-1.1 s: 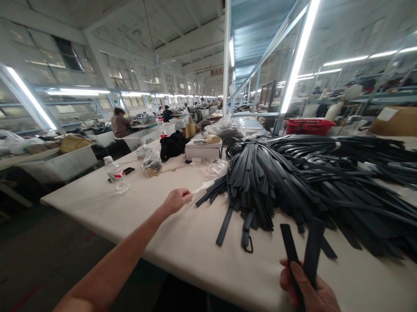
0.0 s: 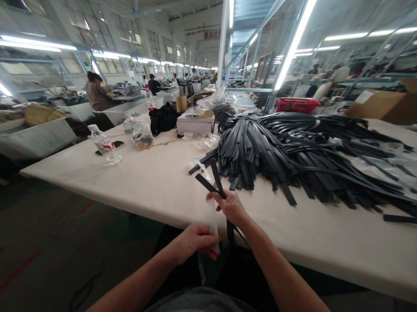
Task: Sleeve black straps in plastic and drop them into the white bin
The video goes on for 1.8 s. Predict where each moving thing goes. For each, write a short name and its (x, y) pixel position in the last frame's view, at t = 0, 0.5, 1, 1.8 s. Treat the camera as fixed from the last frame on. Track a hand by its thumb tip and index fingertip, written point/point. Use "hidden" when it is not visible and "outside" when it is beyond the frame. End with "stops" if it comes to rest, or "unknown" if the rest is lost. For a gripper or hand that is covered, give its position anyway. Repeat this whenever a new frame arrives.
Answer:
pair of black straps: (225, 201) (228, 200) (231, 202) (236, 243)
clear plastic sleeve: (212, 218) (215, 214) (216, 206) (197, 194)
left hand: (219, 237)/(220, 242) (227, 245)/(222, 243) (218, 223)/(224, 241) (217, 210)/(222, 216)
right hand: (211, 193)/(207, 198) (216, 191)/(211, 196) (219, 191)/(214, 195) (237, 255)/(238, 271)

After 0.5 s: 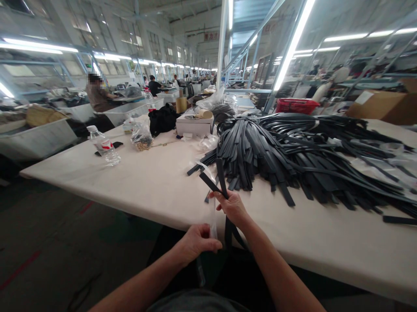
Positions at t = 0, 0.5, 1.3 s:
pair of black straps: (225, 201) (229, 203) (234, 245)
clear plastic sleeve: (212, 215) (213, 207) (194, 195)
left hand: (224, 246)/(219, 244) (216, 224)/(222, 242) (214, 211)/(220, 217)
right hand: (214, 192)/(209, 197) (216, 191)/(212, 196) (234, 256)/(235, 273)

